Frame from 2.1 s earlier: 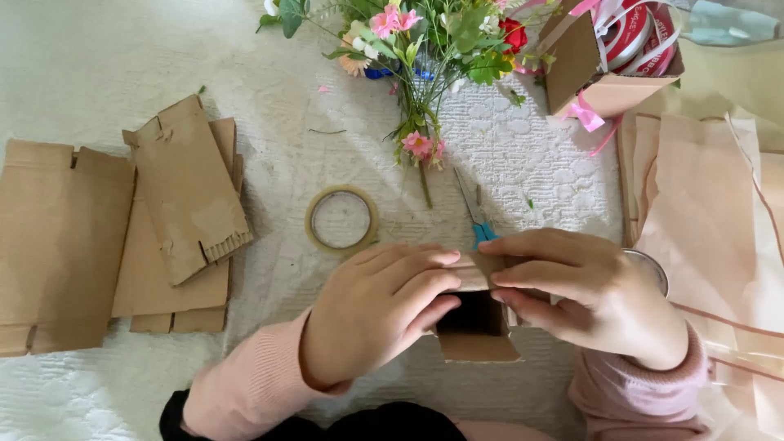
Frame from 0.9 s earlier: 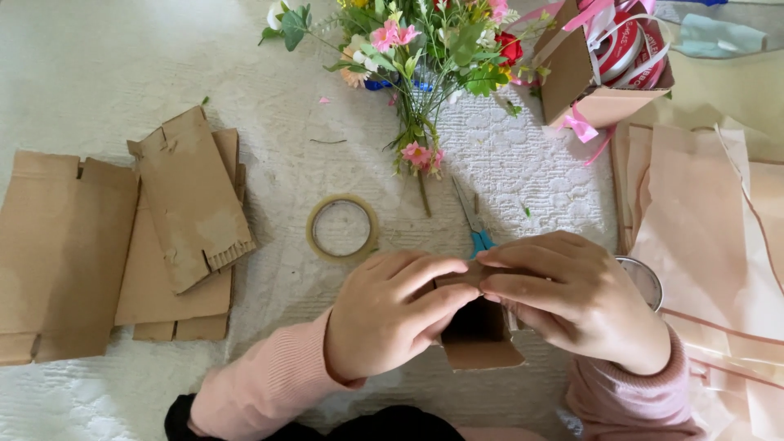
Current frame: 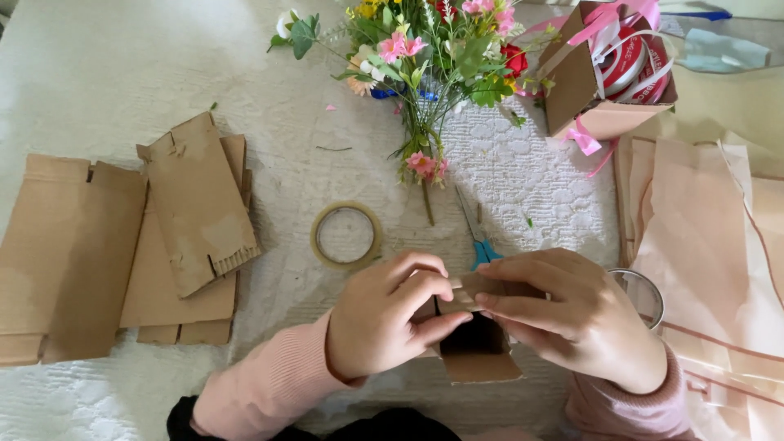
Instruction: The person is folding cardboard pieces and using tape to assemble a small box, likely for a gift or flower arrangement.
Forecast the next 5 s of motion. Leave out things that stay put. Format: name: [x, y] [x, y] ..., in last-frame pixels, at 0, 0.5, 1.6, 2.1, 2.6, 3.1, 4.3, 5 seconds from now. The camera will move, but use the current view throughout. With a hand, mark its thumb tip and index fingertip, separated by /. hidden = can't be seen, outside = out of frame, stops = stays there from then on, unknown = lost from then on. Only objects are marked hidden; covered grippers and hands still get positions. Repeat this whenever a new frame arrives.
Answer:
left hand: [469, 313]/[441, 296] [474, 330]/[473, 271] [478, 333]/[483, 278] [479, 332]/[477, 299] [463, 308]/[468, 293] [453, 304]/[473, 285] [466, 301]/[469, 293] [465, 295]/[482, 286]
right hand: [495, 317]/[483, 302] [489, 328]/[489, 286] [530, 356]/[498, 288] [498, 333]/[492, 298] [491, 309]/[479, 296] [491, 299]/[481, 280] [494, 302]/[486, 279] [496, 297]/[492, 289]

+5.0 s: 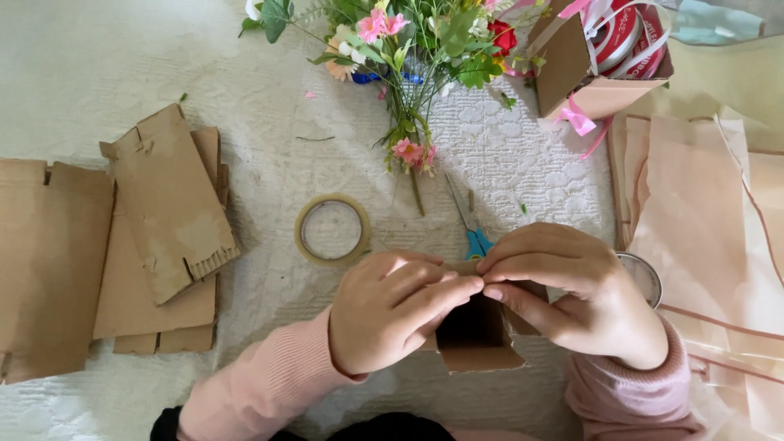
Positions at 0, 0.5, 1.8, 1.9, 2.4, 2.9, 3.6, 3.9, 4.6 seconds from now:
left hand: [458, 291]/[476, 282] [456, 290]/[441, 293] [444, 295]/[440, 299] [441, 289]/[429, 294] [447, 289]/[446, 280] [459, 298]/[434, 287] [456, 293]/[440, 296] [475, 321]/[446, 285] [460, 289]/[455, 267]
right hand: [491, 292]/[486, 284] [491, 299]/[476, 289] [503, 279]/[502, 263] [502, 273]/[507, 255] [481, 283]/[470, 267] [483, 280]/[466, 273] [480, 293]/[464, 280] [479, 292]/[468, 279] [489, 275]/[474, 265]

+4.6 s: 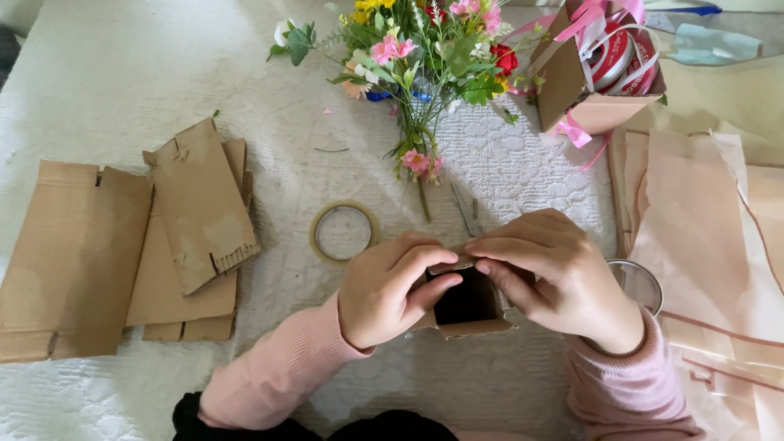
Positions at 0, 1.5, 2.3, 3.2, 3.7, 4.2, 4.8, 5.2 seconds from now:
small brown cardboard box with flaps: [467, 296] [467, 304] [489, 336] [470, 296] [471, 289] stops
left hand: [457, 277]/[452, 256] [453, 281]/[450, 280] [470, 371]/[469, 278] [474, 369]/[480, 281] [473, 337]/[473, 279] [478, 338]/[478, 279] [475, 339]/[458, 284] [478, 341]/[484, 302]
right hand: [483, 263]/[469, 254] [480, 280]/[477, 276] [521, 427]/[498, 280] [483, 306]/[472, 244] [551, 298]/[533, 269] [493, 312]/[487, 285] [501, 316]/[492, 247] [501, 310]/[502, 248]

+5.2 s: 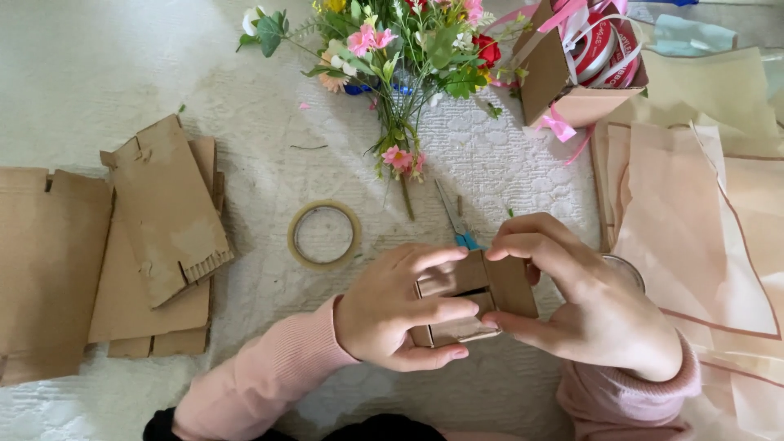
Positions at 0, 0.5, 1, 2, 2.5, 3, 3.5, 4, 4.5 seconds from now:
small brown cardboard box with flaps: [463, 298] [458, 299] [447, 296] [452, 297] [455, 299] [452, 298] [452, 297] [450, 312] [451, 304]
left hand: [467, 352]/[473, 311] [465, 349]/[466, 305] [458, 357]/[423, 249] [448, 338]/[455, 279] [452, 345]/[451, 273] [446, 334]/[451, 265] [432, 325]/[451, 298] [435, 342]/[449, 299] [428, 322]/[446, 286]
right hand: [490, 319]/[490, 255] [494, 338]/[493, 258] [495, 323]/[473, 291] [487, 331]/[469, 283] [493, 331]/[463, 281] [473, 342]/[466, 291] [478, 337]/[464, 284] [477, 361]/[459, 303] [479, 350]/[454, 279]

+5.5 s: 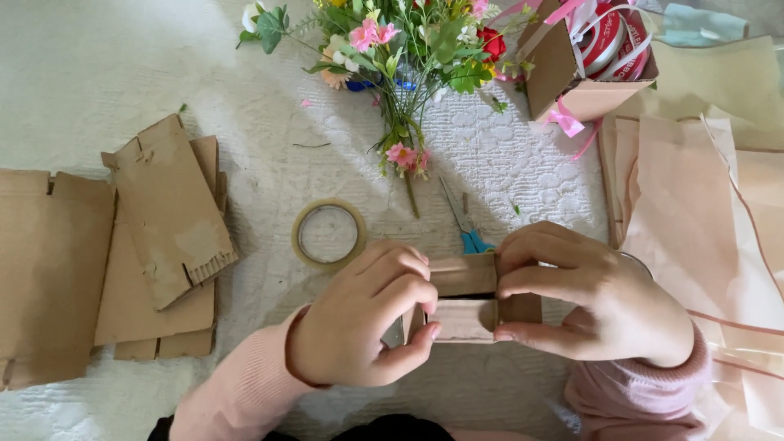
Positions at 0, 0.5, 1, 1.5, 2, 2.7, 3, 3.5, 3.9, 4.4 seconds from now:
small brown cardboard box with flaps: [464, 299] [454, 299] [456, 282] [464, 283] [474, 286] [482, 281] [473, 282] [480, 285] [471, 288] [453, 313]
left hand: [435, 321]/[426, 311] [451, 327]/[434, 308] [442, 301]/[416, 295] [445, 303]/[416, 296] [455, 298]/[426, 298] [457, 304]/[429, 302] [453, 299]/[423, 297] [459, 302]/[429, 298] [460, 304]/[439, 289] [434, 285]/[426, 299]
right hand: [498, 334]/[501, 301] [494, 328]/[490, 313] [499, 286]/[489, 292] [497, 281]/[493, 282] [502, 303]/[505, 305] [510, 313]/[508, 308] [507, 303]/[505, 302] [502, 319]/[514, 303] [506, 317]/[518, 293] [488, 314]/[489, 307]

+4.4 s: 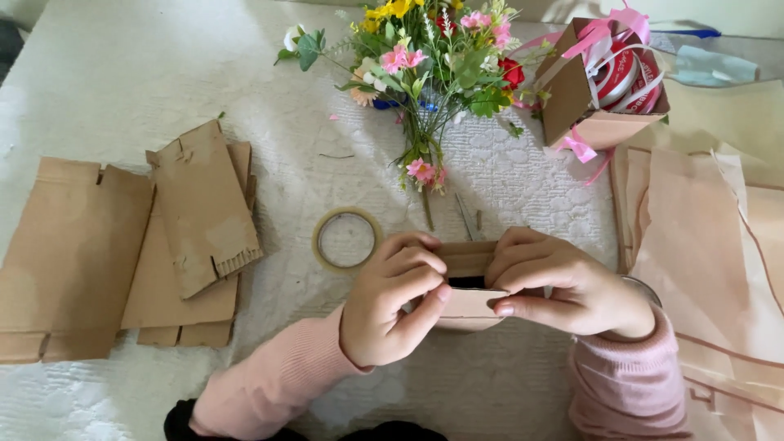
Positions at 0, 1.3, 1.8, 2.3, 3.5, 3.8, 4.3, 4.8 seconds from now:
small brown cardboard box with flaps: [470, 287] [486, 310] [473, 300] [538, 328] stops
roll of clear tape: [347, 240] [347, 240] [366, 215] [378, 200] [528, 229] [514, 238] [529, 239] [530, 233]
left hand: [446, 284]/[437, 298] [465, 391]/[461, 330] [413, 259]/[413, 243] [349, 173]/[357, 168] [487, 251]/[505, 229] [495, 260]/[514, 246] [490, 250]/[511, 238] [491, 319]/[534, 230]
right hand: [496, 314]/[496, 309] [512, 340]/[500, 332] [507, 314]/[496, 301] [666, 261]/[629, 243] [585, 262]/[566, 246] [571, 259]/[547, 253] [585, 272]/[560, 258] [570, 278]/[562, 258]

